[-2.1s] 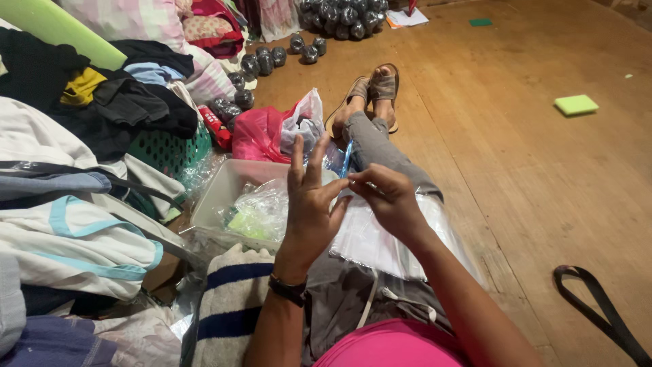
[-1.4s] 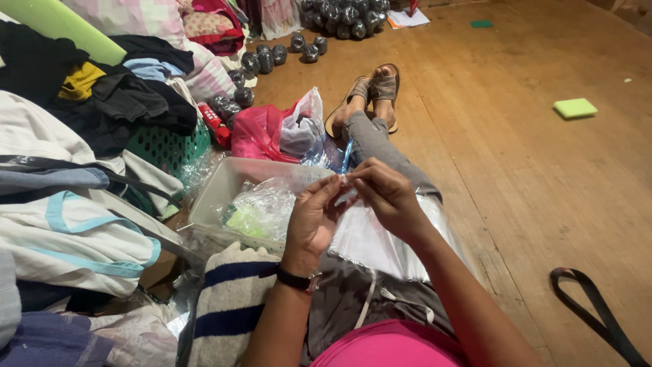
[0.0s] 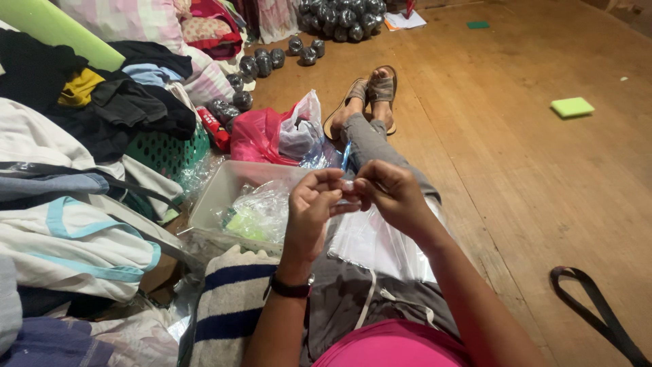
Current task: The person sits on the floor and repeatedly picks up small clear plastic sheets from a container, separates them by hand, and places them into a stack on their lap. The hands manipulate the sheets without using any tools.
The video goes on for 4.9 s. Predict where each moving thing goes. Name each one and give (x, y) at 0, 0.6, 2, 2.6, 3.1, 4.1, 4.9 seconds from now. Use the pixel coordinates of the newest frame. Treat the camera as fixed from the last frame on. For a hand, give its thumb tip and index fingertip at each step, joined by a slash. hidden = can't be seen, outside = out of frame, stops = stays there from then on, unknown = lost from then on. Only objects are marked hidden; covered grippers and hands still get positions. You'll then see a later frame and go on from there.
clear plastic bag: (347, 186) (347, 188) (339, 188) (338, 199) (346, 195) (355, 189) (341, 191)
left hand: (340, 186)/(341, 175) (335, 189)/(336, 187) (318, 175)/(326, 178) (326, 179)/(328, 183) (356, 202)/(346, 194) (342, 203)/(342, 197) (321, 184)/(326, 185)
right hand: (356, 182)/(360, 188) (361, 178)/(362, 187) (355, 198)/(359, 199) (359, 189)/(356, 194) (361, 175)/(359, 189) (381, 169)/(372, 176) (362, 178)/(366, 185)

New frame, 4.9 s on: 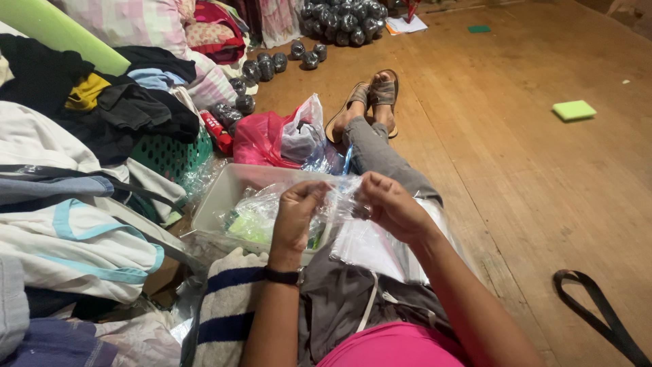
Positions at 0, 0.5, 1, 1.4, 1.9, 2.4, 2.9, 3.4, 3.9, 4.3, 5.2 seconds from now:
clear plastic bag: (343, 195) (352, 194) (343, 198) (335, 197) (331, 174) (262, 198) hidden hidden hidden hidden hidden
clear plastic bag: hidden hidden hidden hidden hidden (406, 225) (384, 222) (372, 183) (359, 183) (360, 176) (363, 179)
left hand: (324, 187)/(329, 189) (336, 198)/(340, 202) (324, 185)/(333, 192) (321, 185)/(331, 183) (283, 181)/(268, 155) (264, 190)/(218, 197) (351, 221)/(354, 164) (328, 202)/(327, 198) (275, 182)/(280, 180) (279, 189)/(278, 180) (288, 194)/(274, 175)
right hand: (364, 182)/(368, 189) (376, 180)/(366, 183) (363, 186)/(353, 188) (353, 201)/(352, 186) (395, 163)/(390, 157) (400, 198)/(411, 194) (371, 216)/(369, 199) (406, 180)/(408, 172) (423, 195)/(427, 192) (447, 169)/(445, 165) (463, 162)/(466, 145)

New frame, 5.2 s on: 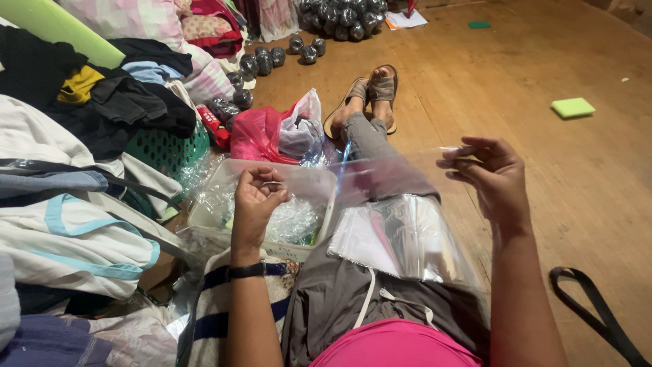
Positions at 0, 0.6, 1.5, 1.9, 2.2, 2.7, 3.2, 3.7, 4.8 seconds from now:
clear plastic bag: (362, 175) (379, 177) (345, 187) (334, 200) (338, 196) (340, 195) (346, 180) (348, 188) (352, 186)
left hand: (286, 191)/(272, 171) (296, 182)/(296, 183) (333, 190)/(329, 160) (328, 190)/(320, 162) (334, 193)/(332, 196) (341, 200)/(336, 194) (346, 184)/(350, 172) (351, 200)/(349, 183) (343, 187)/(348, 182)
right hand: (462, 159)/(466, 142) (481, 160)/(482, 157) (352, 195)/(365, 204) (338, 204)/(351, 205) (340, 204)/(350, 205) (345, 199)/(350, 198) (345, 195)/(345, 197) (353, 188)/(350, 188) (356, 194)/(357, 187)

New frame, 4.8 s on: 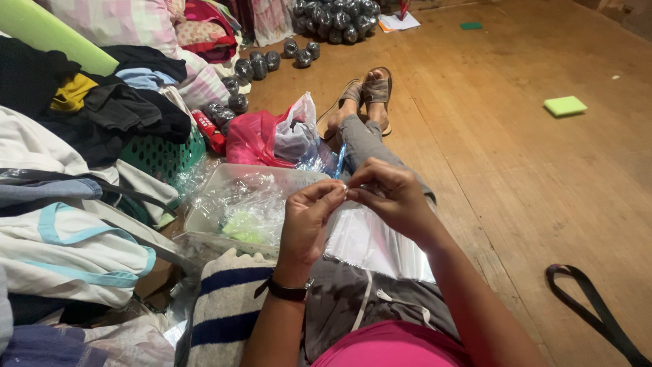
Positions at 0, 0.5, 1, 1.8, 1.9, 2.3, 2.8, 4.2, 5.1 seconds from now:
left hand: (337, 190)/(342, 185) (344, 191)/(344, 179) (335, 187)/(341, 190) (336, 196)/(335, 193) (335, 195)/(333, 192) (334, 194)/(336, 183) (343, 192)/(344, 184) (346, 202)/(344, 183) (340, 191)/(347, 189)
right hand: (350, 197)/(351, 190) (348, 187)/(361, 187) (350, 185)/(355, 189) (358, 177)/(363, 186) (361, 170)/(365, 179) (337, 198)/(334, 158) (352, 187)/(357, 184) (348, 191)/(349, 184) (353, 195)/(357, 190)

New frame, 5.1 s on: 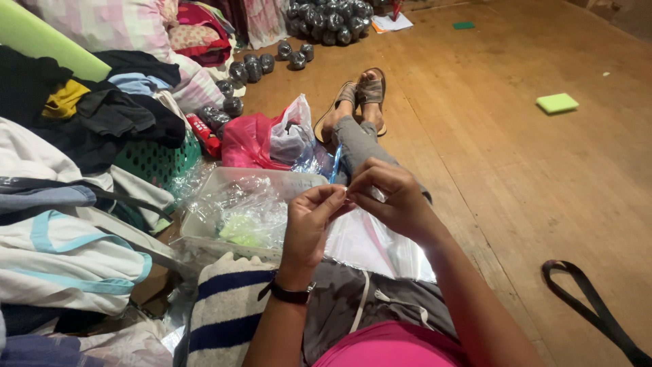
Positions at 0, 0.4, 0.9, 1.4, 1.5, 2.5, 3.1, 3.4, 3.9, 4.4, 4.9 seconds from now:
clear plastic bag: (346, 192) (350, 183) (346, 193) (347, 188) (349, 189) (339, 189) (349, 194) (352, 194) (322, 203) (331, 199) (328, 197)
left hand: (338, 193)/(344, 190) (347, 193)/(347, 181) (340, 192)/(346, 193) (338, 191)/(341, 180) (346, 193)/(348, 188) (268, 197)/(263, 193) (354, 200)/(353, 200) (336, 193)/(347, 203) (297, 180)/(299, 173) (306, 182)/(306, 178) (299, 180)/(301, 180)
right hand: (351, 197)/(355, 191) (352, 184)/(367, 186) (351, 195)/(354, 194) (354, 188)/(359, 189) (350, 189)/(354, 192) (397, 186)/(395, 179) (359, 183)/(359, 197) (373, 201)/(343, 173) (344, 214)/(338, 204) (357, 184)/(357, 191) (361, 185)/(362, 193)

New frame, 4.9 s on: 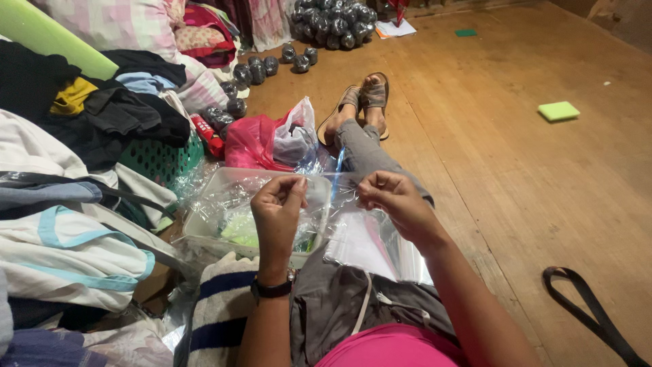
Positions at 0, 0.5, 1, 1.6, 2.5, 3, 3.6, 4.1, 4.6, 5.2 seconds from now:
clear plastic bag: (332, 199) (333, 198) (346, 189) (343, 188) (342, 191) (351, 188) (337, 195) (342, 193) (332, 199) (331, 177)
left hand: (303, 181)/(305, 181) (306, 183)/(308, 182) (305, 184)/(293, 169) (330, 187)/(329, 189) (320, 186)/(325, 186) (334, 203)/(335, 201) (311, 180)/(320, 186) (319, 187)/(324, 191) (307, 184)/(315, 192) (291, 183)/(291, 168)
right hand: (364, 187)/(365, 195) (365, 182)/(361, 192) (373, 179)/(371, 183) (378, 167)/(359, 181) (375, 169)/(374, 187) (386, 169)/(369, 180) (357, 196)/(354, 197) (372, 175)/(358, 184) (351, 184)/(345, 190) (377, 168)/(377, 165)

